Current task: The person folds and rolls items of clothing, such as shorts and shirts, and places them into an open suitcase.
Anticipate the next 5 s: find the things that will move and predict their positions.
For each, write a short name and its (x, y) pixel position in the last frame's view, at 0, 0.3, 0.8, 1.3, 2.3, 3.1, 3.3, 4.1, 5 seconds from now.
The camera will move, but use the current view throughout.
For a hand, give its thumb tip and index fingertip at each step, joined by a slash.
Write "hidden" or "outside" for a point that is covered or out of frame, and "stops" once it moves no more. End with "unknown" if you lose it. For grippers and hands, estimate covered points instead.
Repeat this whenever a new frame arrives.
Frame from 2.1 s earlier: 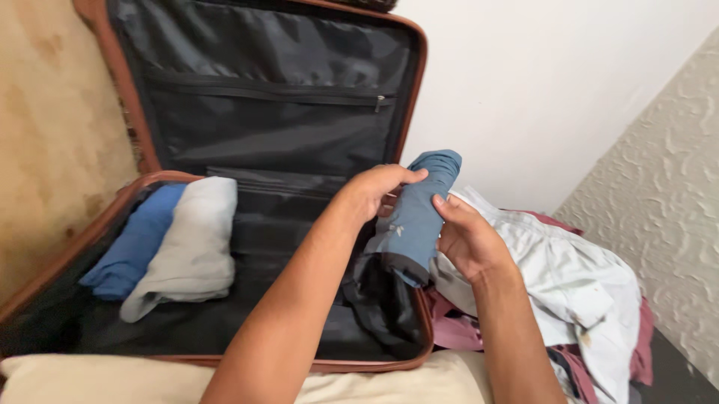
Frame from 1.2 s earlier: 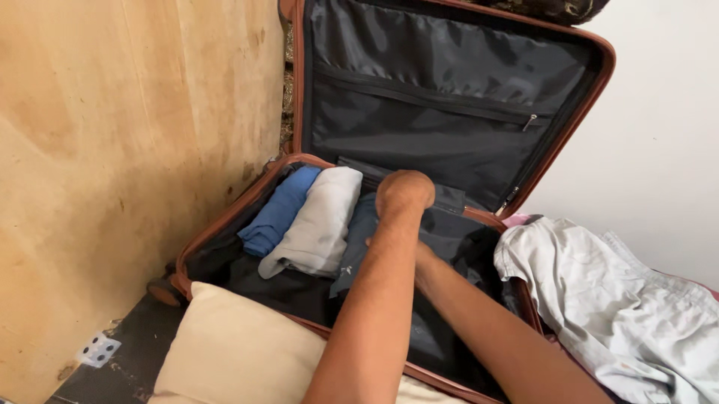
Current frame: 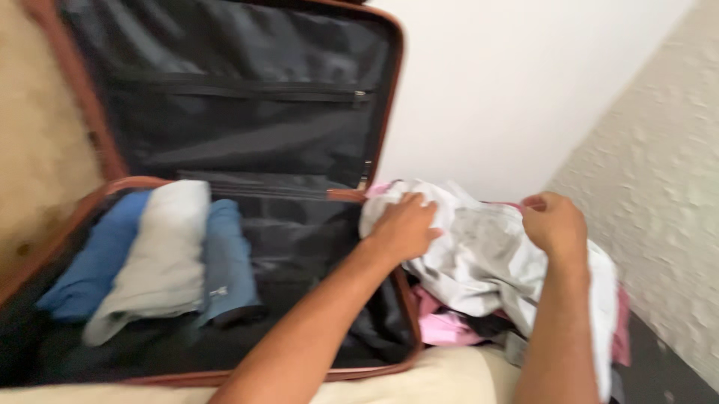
whitish-gray elastic-waist shorts: (494, 249) (501, 258) (510, 262) (518, 263) (503, 266) (503, 270) (503, 272) (480, 237) (474, 263)
left hand: (439, 234)/(433, 211) (410, 216)/(391, 190) (441, 230)/(453, 221) (479, 264)/(475, 237) (469, 249)/(456, 223) (482, 252)/(480, 238) (482, 257)/(477, 241) (461, 155)/(455, 150) (424, 218)/(421, 208)
right hand: (529, 212)/(529, 203) (572, 249)/(621, 266) (611, 241)/(616, 249) (571, 220)/(593, 246) (511, 225)/(514, 218) (500, 208)/(500, 206) (498, 210)/(493, 221) (519, 214)/(500, 178) (460, 230)/(476, 221)

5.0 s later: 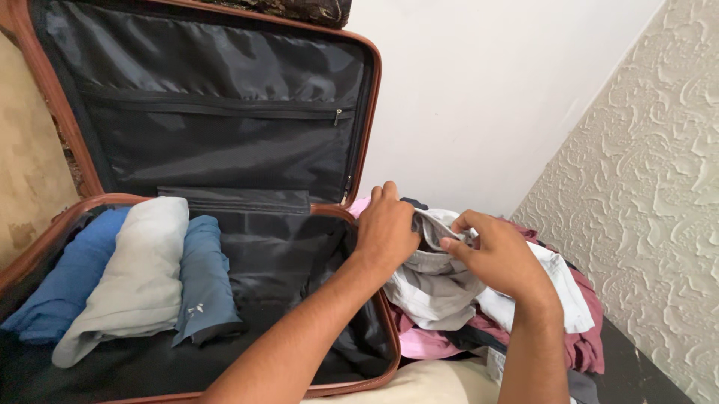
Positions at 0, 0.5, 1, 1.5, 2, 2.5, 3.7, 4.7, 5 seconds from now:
whitish-gray elastic-waist shorts: (455, 275) (450, 261) (449, 260) (445, 259) (434, 258) (445, 239) (441, 258) (436, 272) (476, 192)
left hand: (408, 233)/(405, 224) (418, 200)/(404, 199) (409, 186)/(406, 158) (406, 202)/(400, 193) (383, 190)/(390, 179) (367, 192)/(376, 179) (392, 206)/(391, 198) (418, 233)/(406, 248) (450, 185)/(462, 157)
right hand: (442, 243)/(457, 235) (461, 246)/(471, 211) (462, 228)/(466, 212) (481, 215)/(467, 223) (431, 237)/(439, 221) (392, 296)/(412, 227) (495, 243)/(471, 214) (494, 255)/(477, 259) (501, 211)/(520, 199)

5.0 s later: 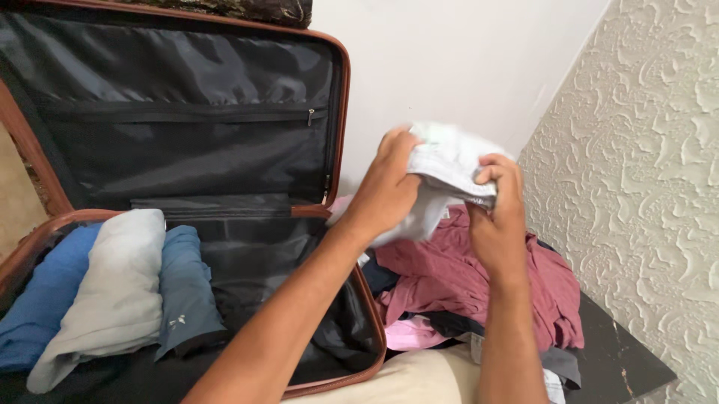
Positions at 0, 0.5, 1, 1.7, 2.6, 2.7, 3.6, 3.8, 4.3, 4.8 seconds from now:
whitish-gray elastic-waist shorts: (438, 177) (423, 216) (425, 220) (418, 221) (412, 215) (411, 215) (426, 230) (420, 232) (419, 227) (416, 227)
left hand: (413, 173)/(423, 144) (392, 224)/(404, 201) (404, 246)/(415, 236) (403, 242)/(393, 234) (392, 243)/(396, 225) (392, 242)/(397, 224) (407, 253)/(407, 230) (400, 254)/(395, 243) (399, 233)/(379, 212) (396, 249)/(397, 213)
right hand: (464, 195)/(481, 182) (453, 262)/(452, 238) (457, 253)/(458, 243) (448, 260)/(436, 245) (434, 253)/(434, 237) (433, 256)/(436, 239) (459, 251)/(459, 247) (446, 252)/(449, 249) (441, 277)/(438, 240) (446, 249)/(450, 233)

